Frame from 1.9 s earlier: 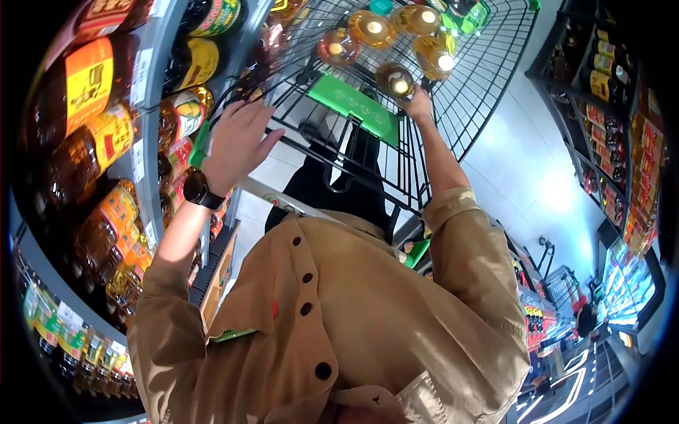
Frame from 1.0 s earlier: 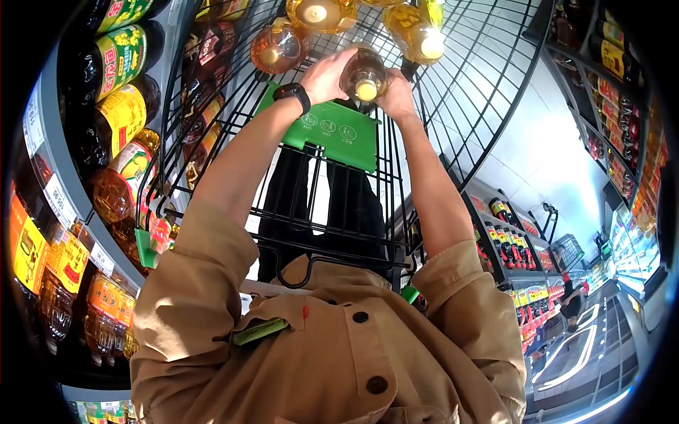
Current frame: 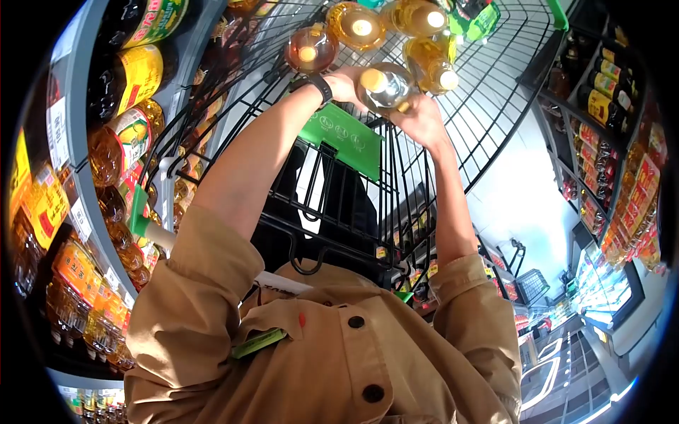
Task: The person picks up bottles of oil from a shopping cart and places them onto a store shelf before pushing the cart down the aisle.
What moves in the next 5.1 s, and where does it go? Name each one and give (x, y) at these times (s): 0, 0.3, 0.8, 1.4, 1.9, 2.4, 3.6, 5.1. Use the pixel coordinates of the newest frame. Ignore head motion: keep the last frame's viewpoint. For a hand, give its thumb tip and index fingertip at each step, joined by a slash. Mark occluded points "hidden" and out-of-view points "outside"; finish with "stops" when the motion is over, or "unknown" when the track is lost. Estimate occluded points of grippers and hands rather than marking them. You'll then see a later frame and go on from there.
yellow-label oil bottle: (385, 88) (491, 190) outside outside (180, 415) outside (97, 362) (80, 362)
left hand: (365, 114)/(375, 89) (409, 227)/(454, 159) outside outside outside outside (117, 400)/(70, 361) (84, 344)/(73, 371)
right hand: (394, 114)/(401, 116) (494, 256)/(494, 244) (590, 411)/outside unknown

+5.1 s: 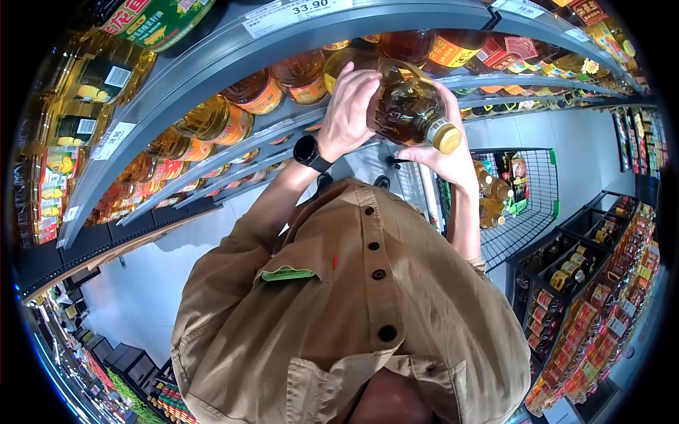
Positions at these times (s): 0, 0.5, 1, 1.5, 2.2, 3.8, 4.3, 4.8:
yellow-label oil bottle: (393, 101) (374, 68) (360, 50) (357, 72) (354, 71) hidden (352, 69) (353, 68)
left hand: (390, 112)/(379, 78) (376, 92)/(346, 49) (363, 72)/(341, 48) (352, 54)/(348, 36) (328, 49)/(300, 40) unknown
right hand: (395, 154)/(429, 81) (365, 100)/(402, 49) (348, 55)/(380, 27) (343, 47)/(367, 39) (346, 34)/(361, 25) unknown

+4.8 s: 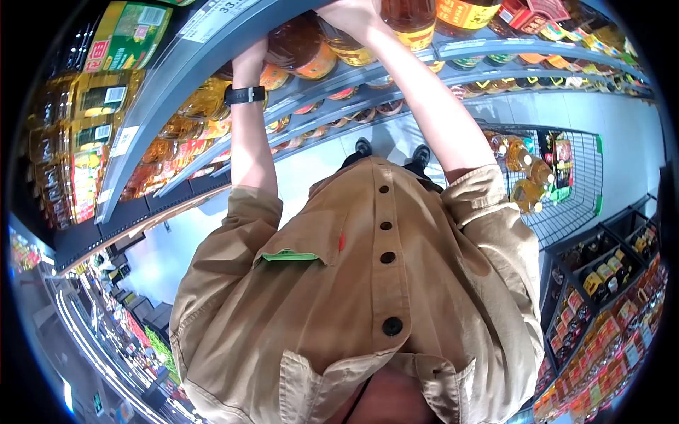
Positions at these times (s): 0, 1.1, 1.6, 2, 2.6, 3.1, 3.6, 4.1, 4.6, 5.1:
wire shopping cart with green trim: (533, 178) (533, 178) (509, 204) (519, 213) (543, 228) (561, 222) (576, 206) (593, 176) (599, 167) (614, 157)
left hand: (261, 16)/(261, 14) (275, 8)/(272, 3) (275, 1)/outside (360, 117)/(337, 92) (477, 200)/(474, 186) (503, 201)/(485, 199) (529, 189)/(515, 181) (554, 166)/(541, 161) (568, 159)/(558, 153) (582, 155)/(576, 151)
right hand: outside (332, 74)/(362, 41) (449, 258)/(466, 262) (459, 260)/(460, 263) (466, 266)/(466, 272) (495, 265)/(495, 271) (524, 254)/(523, 257) (545, 232)/(546, 235) (558, 225)/(561, 229) (585, 217)/(590, 217)

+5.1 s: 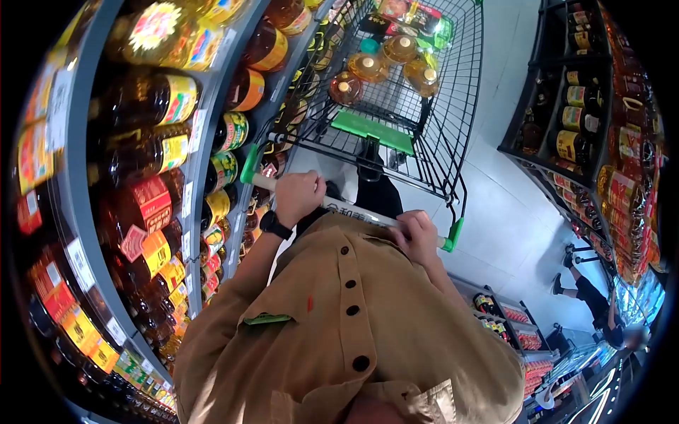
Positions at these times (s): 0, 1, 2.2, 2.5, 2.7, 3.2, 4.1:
red-label oil bottle: (345, 88) (345, 88) (354, 95) (357, 96) (363, 101) (380, 110) (403, 116)
left hand: (322, 179)/(313, 186) (349, 94)/(335, 85) (362, 82)/(342, 61) (365, 80)/(344, 62) (368, 84)/(349, 75) (374, 89)/(366, 79) (383, 104)/(376, 74)
right hand: (393, 228)/(401, 219) (372, 98)/(378, 82) (366, 74)/(361, 61) (363, 82)/(361, 64) (368, 82)/(366, 67) (381, 70)/(379, 74) (404, 95)/(403, 78)

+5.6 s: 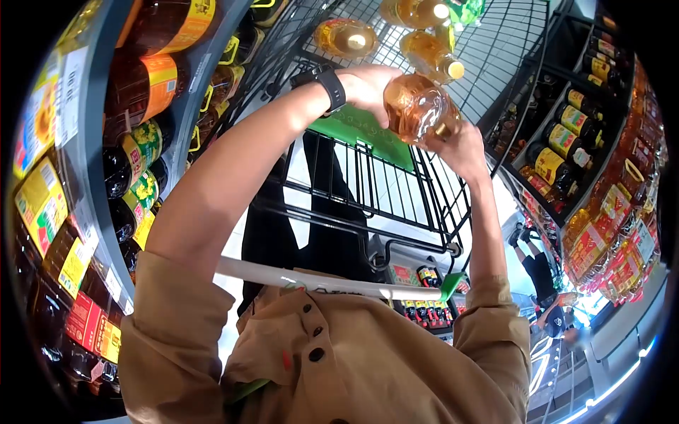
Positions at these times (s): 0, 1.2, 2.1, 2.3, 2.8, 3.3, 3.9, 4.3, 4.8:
red-label oil bottle: (422, 111) (285, 392) (221, 158) (282, 172) (362, 310) (22, 231) hidden hidden hidden

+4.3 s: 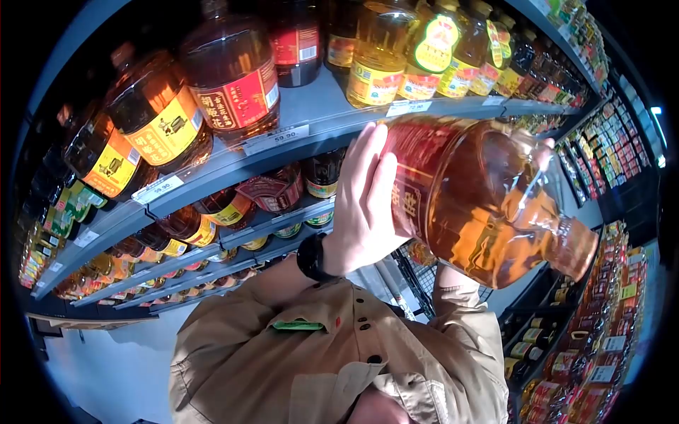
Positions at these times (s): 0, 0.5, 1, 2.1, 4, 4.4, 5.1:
red-label oil bottle: (467, 196) (394, 73) (364, 50) (315, 59) (315, 71) stops
left hand: (430, 208)/(392, 144) (365, 114)/(291, 51) (375, 93)/outside outside unknown
right hand: (503, 162)/(474, 149) (473, 45)/(429, 35) (416, 20)/(375, 18) (306, 52)/(364, 16) unknown

